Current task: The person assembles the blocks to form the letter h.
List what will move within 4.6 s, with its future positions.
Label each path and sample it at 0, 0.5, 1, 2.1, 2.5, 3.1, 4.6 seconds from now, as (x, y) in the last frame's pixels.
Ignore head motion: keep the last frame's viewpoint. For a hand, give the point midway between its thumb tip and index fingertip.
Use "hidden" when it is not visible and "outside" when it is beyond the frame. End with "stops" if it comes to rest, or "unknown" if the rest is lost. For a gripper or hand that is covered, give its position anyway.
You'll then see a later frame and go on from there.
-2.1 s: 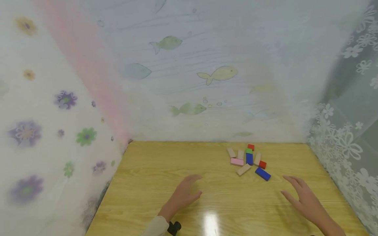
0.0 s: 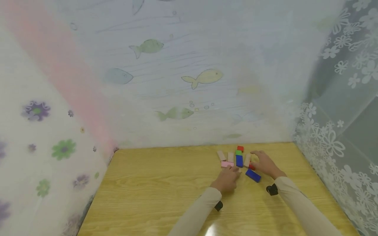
long plain wooden block: hidden (238, 181) hidden (199, 220) (187, 230) (186, 233) (187, 234)
left hand: (236, 176) (235, 182) (237, 197) (202, 218) (190, 227) (188, 230) (189, 232)

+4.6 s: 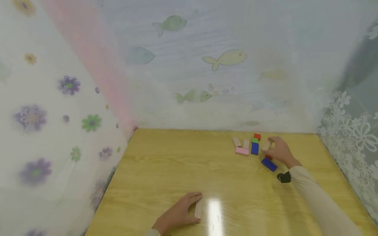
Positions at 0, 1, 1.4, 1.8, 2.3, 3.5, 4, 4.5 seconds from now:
long plain wooden block: (198, 208) (200, 207) (200, 207) (200, 207) (201, 201) stops
long plain wooden block: (266, 146) (256, 148) (248, 151) (241, 156) (233, 157) (215, 166) (211, 169) (207, 173)
left hand: (200, 207) (201, 206) (200, 207) (200, 206) (201, 202) stops
right hand: (264, 145) (252, 147) (243, 151) (237, 155) (228, 156) (211, 165) (207, 169) (204, 172)

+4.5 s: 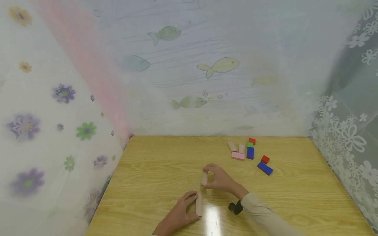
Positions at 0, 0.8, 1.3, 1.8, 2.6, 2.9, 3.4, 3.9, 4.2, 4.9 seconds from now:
long plain wooden block: (204, 179) (199, 184) (199, 185) (199, 185) (199, 180) stops
right hand: (201, 178) (196, 184) (196, 184) (196, 183) (207, 174) (218, 169) (234, 165) (247, 162) (256, 164) (257, 164)

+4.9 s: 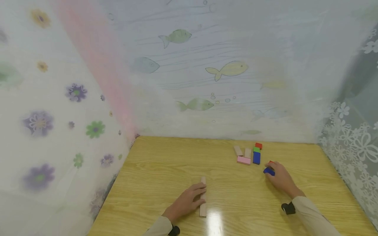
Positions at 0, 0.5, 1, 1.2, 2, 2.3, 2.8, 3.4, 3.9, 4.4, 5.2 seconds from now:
short plain wooden block: (247, 153) (247, 153) (247, 153) (247, 153) (245, 151) (245, 150) (242, 148) (236, 152) (226, 157) (217, 161) (208, 165)
right hand: (263, 169) (252, 158) (246, 154) (244, 155) (242, 151) (241, 149) (239, 148) (232, 151) (221, 156) (212, 161) (203, 164)

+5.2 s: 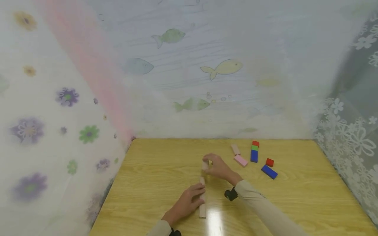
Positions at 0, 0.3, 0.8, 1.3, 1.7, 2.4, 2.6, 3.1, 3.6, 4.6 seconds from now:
short plain wooden block: (206, 166) (204, 168) (202, 171) stops
right hand: (201, 164) (200, 166) (199, 170) (199, 171) (199, 171) (199, 170) (199, 170) (202, 164) (212, 158) (231, 149)

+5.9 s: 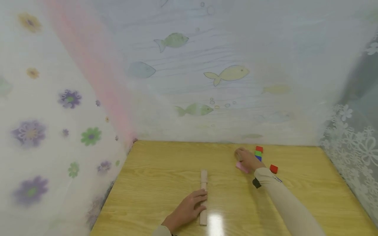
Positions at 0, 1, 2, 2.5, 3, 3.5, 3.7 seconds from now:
short plain wooden block: (238, 156) (244, 157) (242, 153) (237, 153) (228, 153) (221, 156) (217, 158)
right hand: (236, 157) (241, 156) (240, 152) (235, 152) (226, 153) (217, 157) (214, 158)

